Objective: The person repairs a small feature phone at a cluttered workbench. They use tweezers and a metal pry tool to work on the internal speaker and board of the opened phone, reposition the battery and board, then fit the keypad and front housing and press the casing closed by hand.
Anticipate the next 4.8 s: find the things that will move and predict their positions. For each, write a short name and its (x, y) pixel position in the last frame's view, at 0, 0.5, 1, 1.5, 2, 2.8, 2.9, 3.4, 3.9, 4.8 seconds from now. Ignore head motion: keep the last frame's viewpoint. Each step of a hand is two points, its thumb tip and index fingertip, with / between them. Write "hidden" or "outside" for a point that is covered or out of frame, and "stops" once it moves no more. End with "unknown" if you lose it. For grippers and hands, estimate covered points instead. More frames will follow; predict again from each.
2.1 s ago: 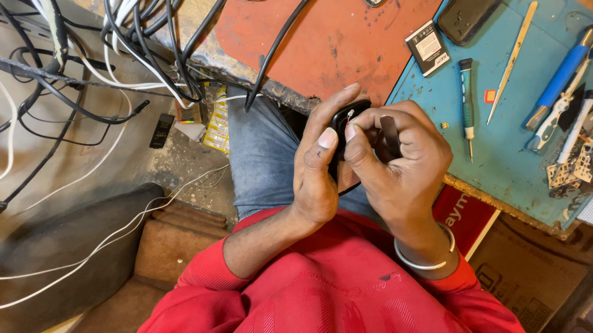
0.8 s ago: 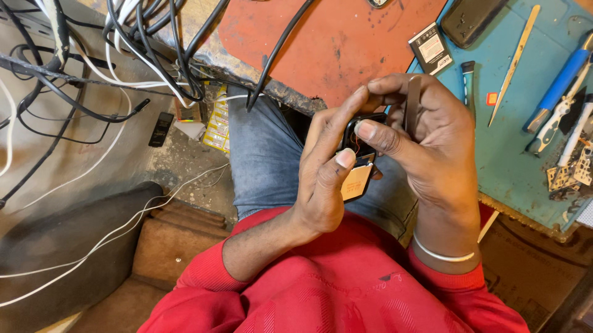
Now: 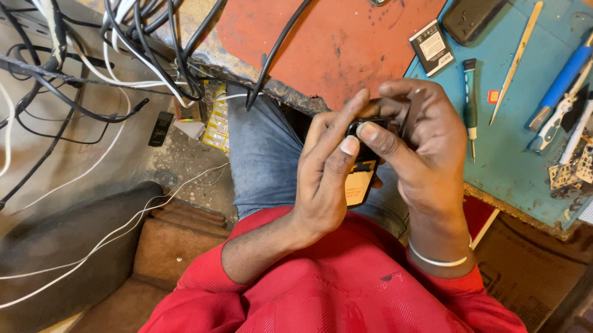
opened black feature phone: (362, 163) (350, 168) (351, 162) (354, 160) (354, 160) (343, 170) (340, 173) (331, 171) (317, 162) (283, 144)
curved metal tweezers: (412, 113) (466, 149) (412, 151) (422, 144) (419, 155) (401, 156) (396, 161) (388, 155) (368, 146) (328, 151)
left hand: (349, 138)/(357, 97) (334, 138)/(356, 107) (344, 136)/(363, 118) (348, 136)/(360, 127) (348, 134)/(360, 124) (336, 146)/(350, 130) (332, 149)/(346, 134) (321, 149)/(335, 128) (311, 139)/(323, 121) (282, 138)/(287, 119)
right hand: (369, 128)/(393, 96) (537, 144)/(465, 142) (398, 151)/(417, 140) (389, 145)/(417, 132) (377, 139)/(407, 140) (365, 144)/(390, 139) (360, 148)/(385, 144) (355, 143)/(376, 142) (337, 138)/(358, 133) (306, 141)/(327, 142)

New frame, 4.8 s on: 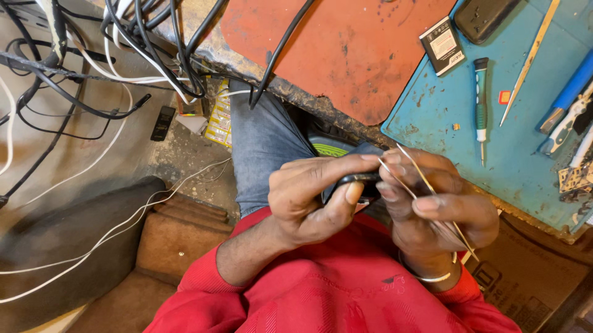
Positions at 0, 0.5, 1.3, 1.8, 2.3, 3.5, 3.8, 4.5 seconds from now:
opened black feature phone: (357, 187) (336, 211) (311, 166) (343, 106) hidden (306, 117) stops
curved metal tweezers: (432, 202) (411, 196) (442, 175) (442, 154) (433, 173) (414, 162) (410, 161) (411, 156)
left hand: (356, 178)/(366, 152) (332, 184)/(341, 151) (347, 177)/(318, 110) (348, 118)/(364, 87) (357, 135)/(400, 83) (333, 175)/(338, 130) (334, 174)/(338, 131) (339, 174)/(341, 129)
right hand: (389, 182)/(430, 189) (367, 178)/(399, 171) (421, 176)/(435, 150) (426, 147)/(434, 129) (415, 162)/(428, 144) (386, 154)/(395, 143) (383, 152)/(391, 141) (381, 147)/(390, 138)

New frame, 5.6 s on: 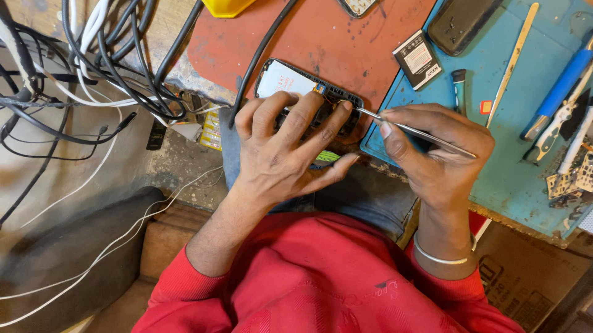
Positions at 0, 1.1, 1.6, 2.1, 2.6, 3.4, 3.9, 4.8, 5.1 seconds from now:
curved metal tweezers: (417, 132) (404, 136) (411, 130) (409, 132) (409, 132) (408, 135) (419, 136) (399, 134) (400, 135)
left hand: (349, 151)/(347, 103) (341, 154)/(329, 115) (339, 151)/(327, 113) (343, 145)/(334, 100) (350, 138)/(335, 97) (349, 137)/(338, 102) (350, 139)/(339, 104) (332, 133)/(326, 96) (331, 138)/(319, 103)
right hand: (388, 126)/(395, 113) (377, 127)/(384, 113) (381, 117)/(386, 109) (379, 122)/(387, 111) (378, 118)/(386, 110) (378, 123)/(387, 110) (391, 124)/(396, 116) (368, 123)/(376, 112) (369, 125)/(378, 109)

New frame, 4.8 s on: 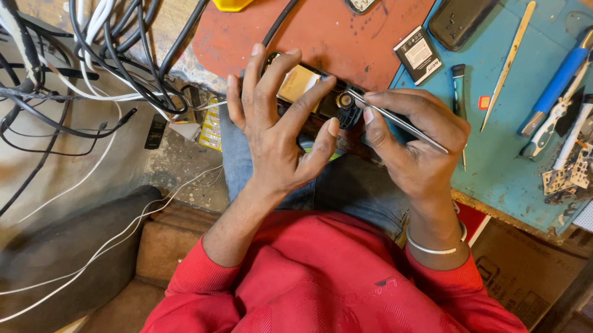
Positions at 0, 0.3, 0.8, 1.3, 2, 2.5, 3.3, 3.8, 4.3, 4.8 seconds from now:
opened black feature phone: (312, 92) (314, 91) (315, 91) (314, 91) (316, 93) (316, 92) (319, 91) (284, 89) (245, 91) (297, 134)
curved metal tweezers: (398, 121) (399, 122) (399, 113) (393, 112) (407, 111) (393, 130) (431, 110) (392, 96) (374, 70) (392, 92)
left hand: (333, 121)/(328, 85) (333, 127)/(321, 93) (334, 132)/(319, 93) (324, 128)/(294, 99) (328, 118)/(327, 87) (331, 119)/(327, 87) (345, 105)/(330, 63) (286, 119)/(268, 51) (260, 125)/(199, 62) (323, 165)/(246, 103)
right hand: (368, 110)/(376, 100) (370, 113)/(378, 98) (372, 110)/(380, 92) (363, 108)/(372, 91) (375, 108)/(385, 94) (364, 121)/(369, 108) (403, 94)/(422, 78) (372, 107)/(369, 78) (333, 129)/(347, 74) (340, 142)/(342, 102)

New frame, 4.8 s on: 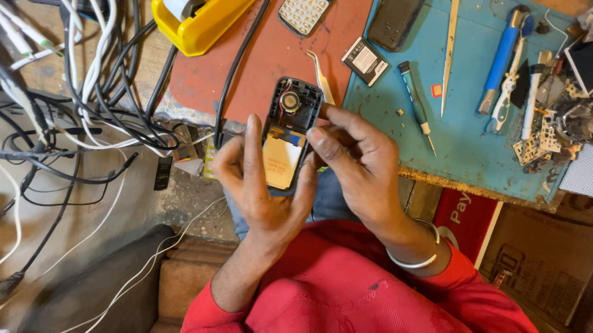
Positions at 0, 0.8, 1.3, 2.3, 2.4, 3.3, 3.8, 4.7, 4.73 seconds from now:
opened black feature phone: (288, 136) (272, 154) (275, 154) (265, 147) (264, 141) (268, 120) (268, 122) (276, 124) (275, 124)
left hand: (311, 156)/(250, 120) (216, 152)/(278, 127) (211, 153)/(281, 128) (198, 144)/(269, 111) (198, 139)/(266, 104) (205, 113)/(259, 76) (205, 112)/(251, 66) (210, 116)/(258, 62) (210, 116)/(257, 62)
right hand: (319, 136)/(317, 110) (344, 141)/(348, 124) (307, 200)/(318, 169) (365, 138)/(379, 113) (420, 99)/(432, 77) (323, 18)/outside (290, 183)/(271, 131) (279, 104)/(271, 62) (282, 112)/(274, 63)

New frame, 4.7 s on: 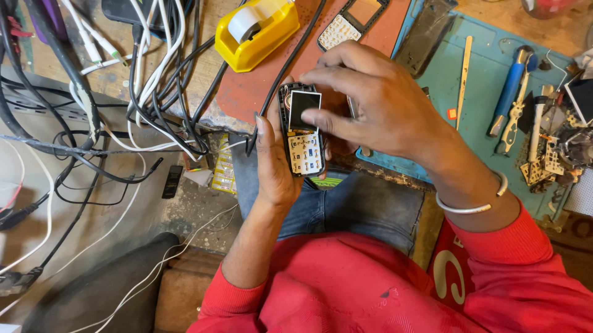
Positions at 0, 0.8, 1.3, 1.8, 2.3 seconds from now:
opened black feature phone: (302, 130) (301, 128) (295, 131) (295, 132) (283, 138)
left hand: (251, 119)/(287, 80) (253, 119)/(286, 81) (252, 120)/(282, 84) (252, 124)/(281, 86) (222, 129)/(278, 103)
right hand: (310, 120)/(308, 80) (320, 130)/(314, 73) (509, 146)/(504, 142) (362, 149)/(375, 142) (507, 225)/(475, 206)

